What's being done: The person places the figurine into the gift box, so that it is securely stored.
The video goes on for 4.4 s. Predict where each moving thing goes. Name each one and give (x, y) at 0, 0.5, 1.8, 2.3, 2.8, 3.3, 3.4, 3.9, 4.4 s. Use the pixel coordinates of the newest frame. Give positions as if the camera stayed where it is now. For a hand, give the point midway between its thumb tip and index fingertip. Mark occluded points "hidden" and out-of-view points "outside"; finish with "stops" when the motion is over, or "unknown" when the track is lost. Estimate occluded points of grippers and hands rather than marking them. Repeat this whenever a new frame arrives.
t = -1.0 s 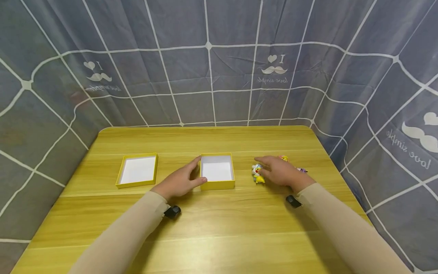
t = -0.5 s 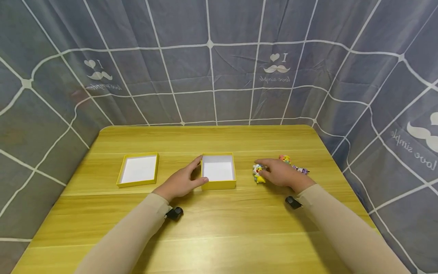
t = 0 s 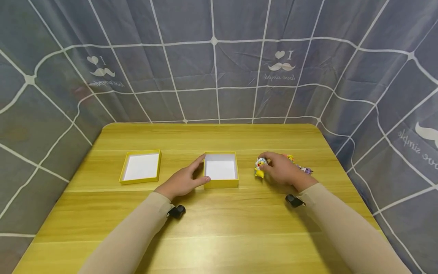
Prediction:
yellow and white figurine: (261, 167) (245, 157) (213, 170) stops
right hand: (256, 162) (241, 153) (210, 169) stops

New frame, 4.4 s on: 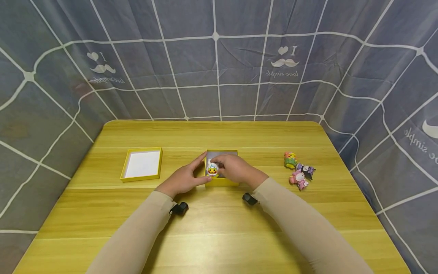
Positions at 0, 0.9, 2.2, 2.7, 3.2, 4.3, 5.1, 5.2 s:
right hand: (211, 167) (211, 166) (211, 166) (211, 166) (211, 167) (219, 159) (271, 149) (277, 149)

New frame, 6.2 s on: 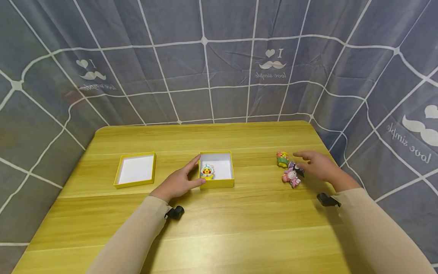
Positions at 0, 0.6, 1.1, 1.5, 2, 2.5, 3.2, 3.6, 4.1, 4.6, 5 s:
pink figurine: (291, 177) (291, 177) (291, 177) (290, 178) (290, 178) (290, 176) (288, 170) (279, 162) (267, 157) (258, 156) (249, 155)
right hand: (292, 160) (289, 172) (288, 176) (287, 176) (286, 177) (286, 176) (284, 167) (275, 161) (263, 155) (254, 153) (245, 153)

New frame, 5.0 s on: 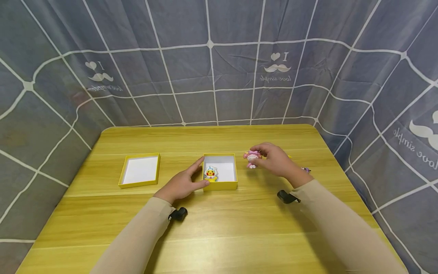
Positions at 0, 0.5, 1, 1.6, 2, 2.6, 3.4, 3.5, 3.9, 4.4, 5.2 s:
pink figurine: (253, 158) (241, 158) (234, 158) (226, 165) (224, 170) (225, 172) (224, 172) (224, 172) (224, 172) (224, 173) (224, 176)
right hand: (248, 156) (237, 157) (230, 158) (221, 164) (220, 168) (221, 171) (221, 172) (221, 172) (221, 171) (221, 172) (223, 176)

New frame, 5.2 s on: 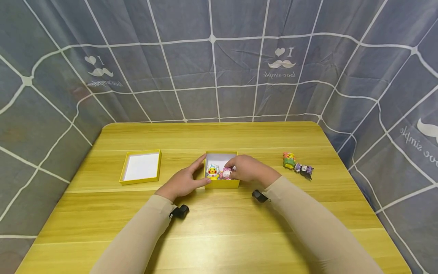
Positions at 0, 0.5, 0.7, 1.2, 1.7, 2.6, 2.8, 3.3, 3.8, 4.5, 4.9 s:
right hand: (225, 174) (225, 174) (225, 174) (226, 174) (225, 173) (250, 147) (260, 146) (281, 148) (296, 155) (305, 163) (306, 167)

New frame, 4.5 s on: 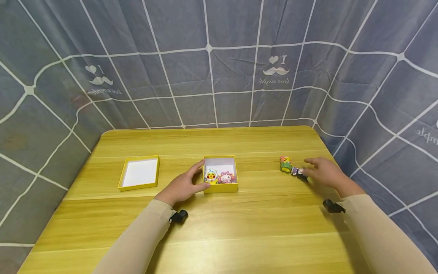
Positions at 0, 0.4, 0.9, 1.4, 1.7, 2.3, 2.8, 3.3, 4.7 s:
purple and black figurine: (299, 173) (300, 173) (300, 173) (300, 173) (301, 173) (300, 172) (300, 173) (300, 172) (290, 159)
right hand: (301, 166) (302, 170) (302, 174) (302, 176) (303, 176) (299, 173) (300, 172) (300, 171) (289, 157)

